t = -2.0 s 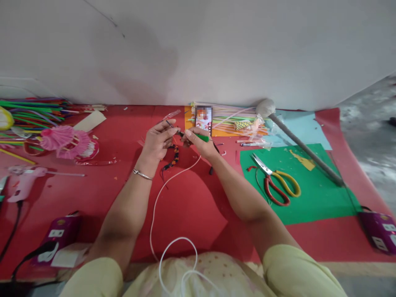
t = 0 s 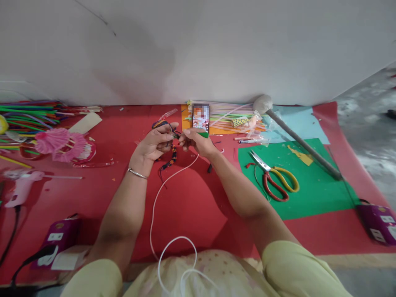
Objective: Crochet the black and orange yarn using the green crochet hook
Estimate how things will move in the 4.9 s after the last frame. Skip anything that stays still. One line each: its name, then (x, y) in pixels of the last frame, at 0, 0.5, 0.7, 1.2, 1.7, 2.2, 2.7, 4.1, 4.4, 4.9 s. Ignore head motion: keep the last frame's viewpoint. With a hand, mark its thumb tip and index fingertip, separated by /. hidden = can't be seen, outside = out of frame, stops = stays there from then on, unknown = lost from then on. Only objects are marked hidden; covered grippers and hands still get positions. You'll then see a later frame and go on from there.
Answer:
green crochet hook: (202, 134) (205, 134) (206, 135) (206, 136) (203, 138) (204, 138) (197, 142) (191, 143) (190, 146) (194, 139)
left hand: (174, 138)/(177, 126) (174, 140)/(178, 128) (174, 140)/(178, 128) (174, 140)/(177, 128) (174, 137)/(175, 127) (173, 137)/(175, 127) (176, 135)/(172, 124) (176, 131)/(168, 112) (176, 132)/(172, 114) (177, 129)/(167, 111)
right hand: (184, 130)/(181, 140) (186, 134)/(182, 141) (186, 135)/(183, 141) (186, 135)/(184, 143) (184, 135)/(182, 144) (185, 134)/(182, 142) (183, 135)/(183, 143) (178, 134)/(179, 139) (175, 138)/(176, 137) (178, 135)/(179, 138)

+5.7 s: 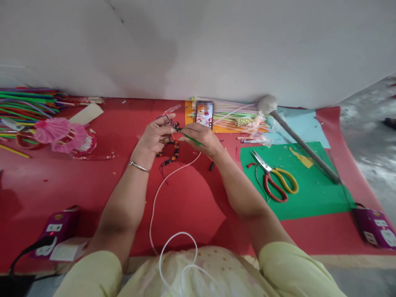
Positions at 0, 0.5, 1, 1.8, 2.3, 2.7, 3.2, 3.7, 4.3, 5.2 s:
green crochet hook: (194, 140) (193, 143) (200, 138) (207, 131) (206, 130) (202, 133) (203, 133) (203, 131) (201, 132) (199, 133)
right hand: (182, 141)/(178, 134) (182, 140)/(177, 135) (184, 138)/(182, 143) (191, 123)/(183, 132) (191, 122)/(183, 131) (188, 123)/(182, 132) (189, 123)/(182, 133) (189, 122)/(184, 130) (188, 124)/(181, 131) (186, 131)/(181, 131)

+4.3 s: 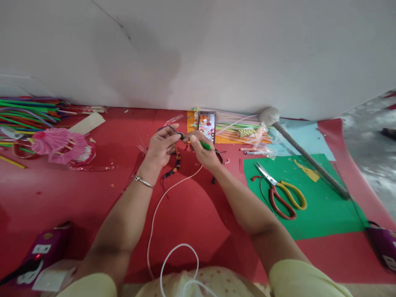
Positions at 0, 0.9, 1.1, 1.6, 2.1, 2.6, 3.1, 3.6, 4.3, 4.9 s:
green crochet hook: (204, 144) (202, 146) (202, 146) (205, 144) (207, 144) (207, 146) (208, 144) (208, 144) (195, 151) (192, 154)
right hand: (191, 137)/(184, 142) (189, 144)/(183, 143) (188, 145)/(183, 142) (192, 136)/(185, 142) (194, 134)/(184, 141) (193, 136)/(183, 142) (195, 133)/(185, 141) (194, 136)/(186, 144) (185, 144)/(182, 144) (181, 147)/(182, 145)

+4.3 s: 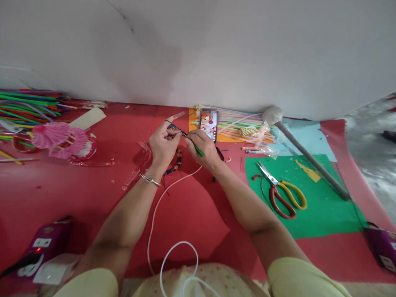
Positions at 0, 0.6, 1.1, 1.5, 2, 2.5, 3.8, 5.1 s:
green crochet hook: (197, 148) (193, 151) (193, 152) (192, 153) (194, 153) (193, 152) (206, 141) (195, 139)
left hand: (181, 134)/(175, 118) (182, 133)/(175, 119) (178, 141)/(178, 128) (178, 141)/(176, 130) (182, 140)/(177, 130) (179, 139)/(177, 128) (184, 138)/(183, 126) (185, 131)/(174, 116)
right hand: (187, 141)/(184, 141) (182, 144)/(184, 143) (182, 151)/(179, 144) (182, 150)/(179, 145) (184, 150)/(180, 147) (183, 149)/(179, 147) (197, 129)/(188, 141) (205, 126)/(187, 139)

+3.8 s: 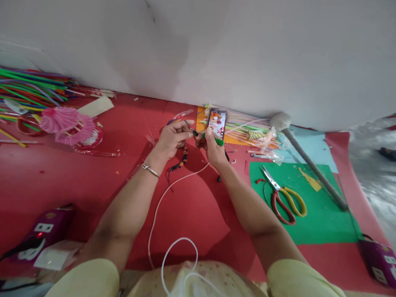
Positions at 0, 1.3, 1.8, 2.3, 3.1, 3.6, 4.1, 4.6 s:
green crochet hook: (216, 140) (205, 138) (212, 137) (210, 141) (207, 148) (204, 151) (210, 145) (207, 145)
left hand: (194, 136)/(194, 123) (196, 128)/(185, 113) (193, 128)/(187, 116) (192, 130)/(191, 118) (193, 131)/(191, 119) (196, 132)/(194, 123) (192, 135)/(193, 127) (191, 135)/(190, 126)
right hand: (209, 128)/(197, 139) (217, 125)/(197, 137) (217, 126)/(198, 132) unknown

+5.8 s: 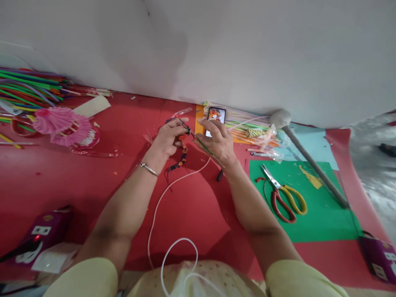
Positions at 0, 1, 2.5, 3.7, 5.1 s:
green crochet hook: (205, 148) (202, 147) (214, 144) (221, 139) (217, 139)
left hand: (189, 130)/(187, 122) (195, 132)/(188, 112) (189, 136)/(189, 121) (187, 135)/(193, 127) (196, 134)/(198, 129)
right hand: (195, 141)/(196, 138) (192, 139)/(195, 136) (200, 140)/(197, 144) (204, 136)/(198, 142) (199, 134)/(200, 137)

